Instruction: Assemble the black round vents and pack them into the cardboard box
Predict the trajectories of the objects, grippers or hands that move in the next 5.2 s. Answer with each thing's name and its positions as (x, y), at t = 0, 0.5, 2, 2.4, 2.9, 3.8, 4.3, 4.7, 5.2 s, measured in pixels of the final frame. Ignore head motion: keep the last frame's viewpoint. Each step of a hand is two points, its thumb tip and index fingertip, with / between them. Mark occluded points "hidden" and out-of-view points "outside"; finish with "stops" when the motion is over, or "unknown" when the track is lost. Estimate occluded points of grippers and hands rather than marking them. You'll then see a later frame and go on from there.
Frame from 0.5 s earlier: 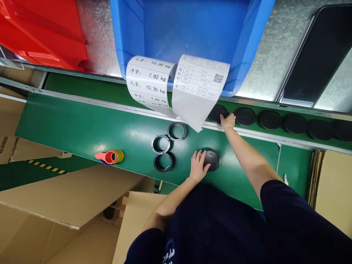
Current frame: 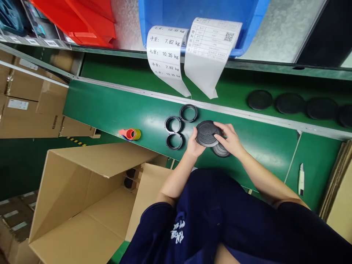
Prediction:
black round louvered vent: (208, 133) (208, 144) (192, 123) (209, 127) (211, 128) (214, 128) stops
black round louvered vent: (260, 100) (260, 100) (260, 100) (249, 100) (206, 130) (190, 149) (175, 122) (170, 122) (177, 124)
black round louvered vent: (289, 103) (289, 103) (289, 103) (289, 103) (289, 103) (289, 103) (289, 103) (289, 103) (264, 99)
left hand: (195, 125)/(208, 124) (191, 138)/(207, 135) (183, 132)/(185, 134) (208, 132)/(207, 125) (195, 122)/(206, 120) (173, 143)/(187, 140) (192, 156)/(187, 149) (191, 153)/(190, 147) (193, 146)/(194, 142)
right hand: (215, 134)/(213, 125) (219, 142)/(208, 142) (187, 126)/(186, 114) (249, 96)/(258, 95) (215, 132)/(212, 121) (189, 165)/(181, 145) (173, 135)/(169, 118) (165, 127)/(163, 117) (271, 88)/(267, 96)

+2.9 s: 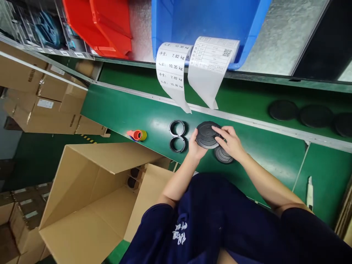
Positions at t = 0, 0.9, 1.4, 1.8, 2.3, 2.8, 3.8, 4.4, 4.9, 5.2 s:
black round louvered vent: (223, 155) (223, 155) (223, 155) (223, 155) (223, 155) (223, 155) (223, 155) (223, 155) (222, 152) (231, 161)
black round louvered vent: (208, 135) (191, 153) (179, 126) (174, 126) (182, 127) stops
black round louvered vent: (283, 110) (283, 110) (283, 110) (283, 110) (269, 107) (203, 144) (195, 166) (190, 147) (195, 146) (193, 163)
left hand: (197, 127)/(208, 125) (176, 146)/(190, 143) (193, 159)/(190, 152) (193, 157)/(193, 151) (195, 149)/(196, 146) (192, 143)/(206, 141) (183, 163)/(194, 160) (175, 163)/(179, 163) (212, 151)/(205, 137) (202, 174)/(193, 156)
right hand: (217, 138)/(214, 127) (189, 168)/(183, 148) (177, 138)/(174, 122) (169, 130)/(168, 121) (276, 97)/(272, 105) (212, 153)/(214, 151) (194, 184)/(190, 163) (184, 155)/(182, 140) (212, 156)/(225, 140) (223, 169)/(233, 148)

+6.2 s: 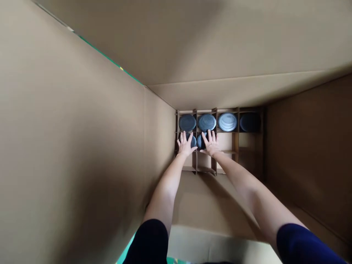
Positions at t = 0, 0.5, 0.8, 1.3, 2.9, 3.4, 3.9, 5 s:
black round louvered vent: outside outside outside outside (246, 140) hidden hidden hidden
black round louvered vent: outside outside outside outside (224, 140) hidden hidden hidden
left hand: (196, 148)/(192, 134) (192, 144)/(189, 136) (244, 163)/(254, 156) outside (235, 149)/(232, 135) unknown
right hand: (201, 151)/(203, 134) (208, 153)/(205, 145) outside outside (237, 147)/(241, 140) outside unknown

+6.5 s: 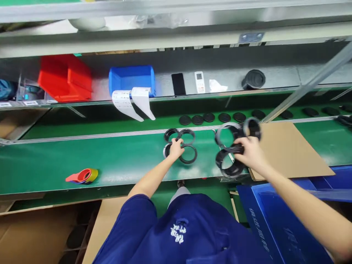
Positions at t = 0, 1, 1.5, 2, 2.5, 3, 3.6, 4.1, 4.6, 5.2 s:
black round louvered vent: (185, 120) (180, 120) (180, 144) (196, 153) (196, 151) (204, 138) (209, 134) stops
black round louvered vent: (197, 120) (197, 120) (197, 120) (197, 120) (197, 120) (197, 120) (197, 120) (180, 136) (186, 146) (187, 154)
bunch of four black rings: (180, 145) (158, 150) stops
left hand: (182, 151)/(185, 144) (154, 144)/(155, 144) (170, 138)/(178, 135) (182, 146)/(194, 144) (184, 144)/(197, 145) (204, 153)/(200, 145) (197, 156)/(195, 148) (171, 132)/(175, 132) (174, 137)/(185, 136) (179, 146)/(189, 146)

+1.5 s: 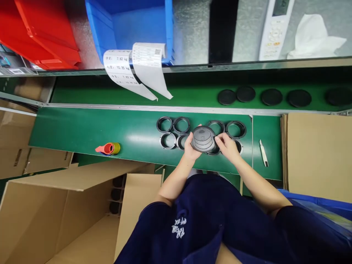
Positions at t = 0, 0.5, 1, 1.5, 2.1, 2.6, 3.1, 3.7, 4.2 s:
black round louvered vent: (203, 139) (224, 157) (223, 153) (235, 126) (243, 122) stops
black round louvered vent: (227, 97) (227, 97) (227, 97) (227, 97) (227, 97) (202, 119) (209, 136) (209, 146) (219, 124)
left hand: (191, 130)/(202, 125) (207, 146)/(223, 143) (209, 141)/(226, 143) (231, 148)/(227, 136) (221, 150)/(219, 139) (192, 117)/(198, 116) (196, 127)/(210, 126) (201, 139)/(214, 139) (213, 163)/(210, 154)
right hand: (213, 138)/(212, 142) (234, 156)/(222, 154) (229, 166)/(221, 150) (225, 132)/(234, 117) (228, 108)/(232, 107) (207, 114)/(212, 121) (220, 129)/(210, 131) (207, 155)/(207, 134) (207, 125)/(211, 113)

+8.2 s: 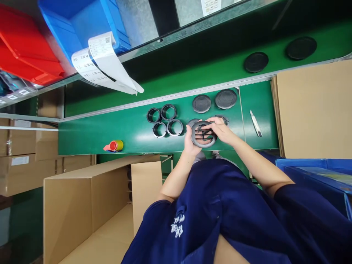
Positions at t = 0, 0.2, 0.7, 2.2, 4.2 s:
black round louvered vent: (193, 125) (193, 125) (193, 125) (116, 205) hidden
black round louvered vent: (203, 134) (205, 135) (208, 133) (128, 190) hidden
left hand: (188, 124)/(202, 121) (188, 125)/(206, 124) (193, 131)/(205, 131) (119, 206)/(108, 207) unknown
right hand: (212, 124)/(202, 128) (220, 123)/(206, 124) (205, 143)/(204, 126) (144, 190)/(122, 181) (201, 117)/(205, 105)

